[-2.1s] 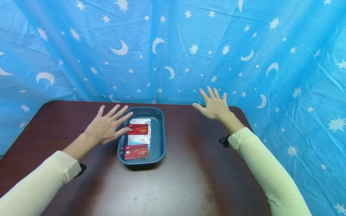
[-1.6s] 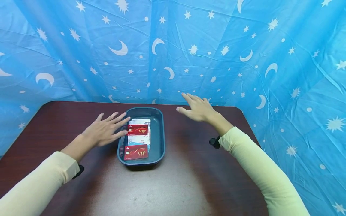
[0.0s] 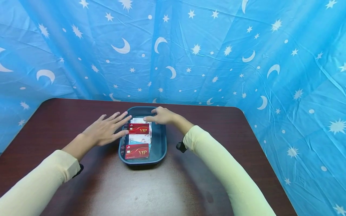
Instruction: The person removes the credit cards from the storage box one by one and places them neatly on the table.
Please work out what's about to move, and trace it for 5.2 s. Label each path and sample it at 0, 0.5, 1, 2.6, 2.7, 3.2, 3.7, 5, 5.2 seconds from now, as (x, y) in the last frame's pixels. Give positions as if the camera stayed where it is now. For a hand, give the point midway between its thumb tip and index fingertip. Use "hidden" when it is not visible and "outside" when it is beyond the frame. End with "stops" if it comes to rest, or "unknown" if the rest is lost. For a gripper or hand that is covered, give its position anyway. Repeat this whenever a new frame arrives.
red VIP card: (139, 129) (139, 129) (139, 129) (139, 128) (139, 128) (139, 126) (138, 126) (160, 104) (166, 103)
right hand: (143, 115) (142, 118) (141, 121) (139, 120) (139, 120) (140, 122) (140, 122) (163, 98) (169, 98)

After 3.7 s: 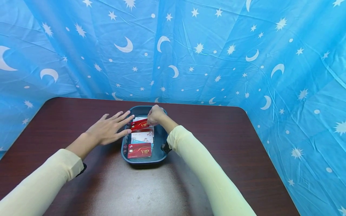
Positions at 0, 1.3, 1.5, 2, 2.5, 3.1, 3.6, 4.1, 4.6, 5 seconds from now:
red VIP card: (141, 125) (163, 103) (169, 103) (177, 106) (183, 109) (184, 114) stops
right hand: (142, 121) (166, 97) (172, 97) (181, 101) (186, 106) (187, 111) (187, 112) (188, 112) (188, 110) (178, 103)

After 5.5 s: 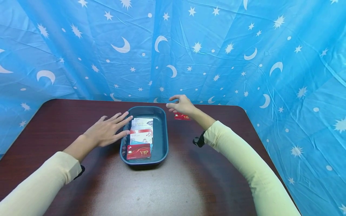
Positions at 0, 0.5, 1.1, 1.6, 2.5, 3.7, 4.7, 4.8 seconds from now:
right hand: (163, 103) (150, 117) (144, 127) (143, 128) (140, 130) (136, 128) (140, 127) (139, 127)

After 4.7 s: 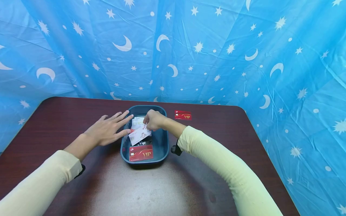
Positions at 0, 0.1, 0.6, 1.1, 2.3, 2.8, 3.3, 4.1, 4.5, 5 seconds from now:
white card with pink floral pattern: (140, 135) (140, 135) (140, 134) (142, 128) (177, 102) (191, 103) (201, 108) (203, 114) stops
right hand: (140, 126) (140, 127) (140, 125) (144, 119) (182, 98) (196, 99) (206, 104) (207, 110) (206, 113) (205, 113)

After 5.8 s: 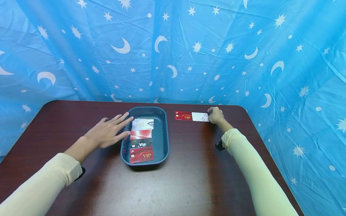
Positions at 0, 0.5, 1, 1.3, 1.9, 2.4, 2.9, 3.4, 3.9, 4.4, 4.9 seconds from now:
right hand: (205, 114) (195, 105) (176, 102) (163, 102) (148, 108) (144, 112) (143, 116) (140, 117) stops

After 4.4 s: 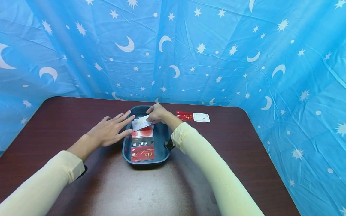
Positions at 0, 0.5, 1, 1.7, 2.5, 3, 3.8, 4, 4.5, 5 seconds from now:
white card with diamond emblem: (142, 123) (142, 123) (155, 115) (175, 109) (185, 116) (186, 122) (187, 125) stops
right hand: (142, 117) (142, 117) (157, 110) (177, 105) (188, 113) (188, 118) (190, 123) stops

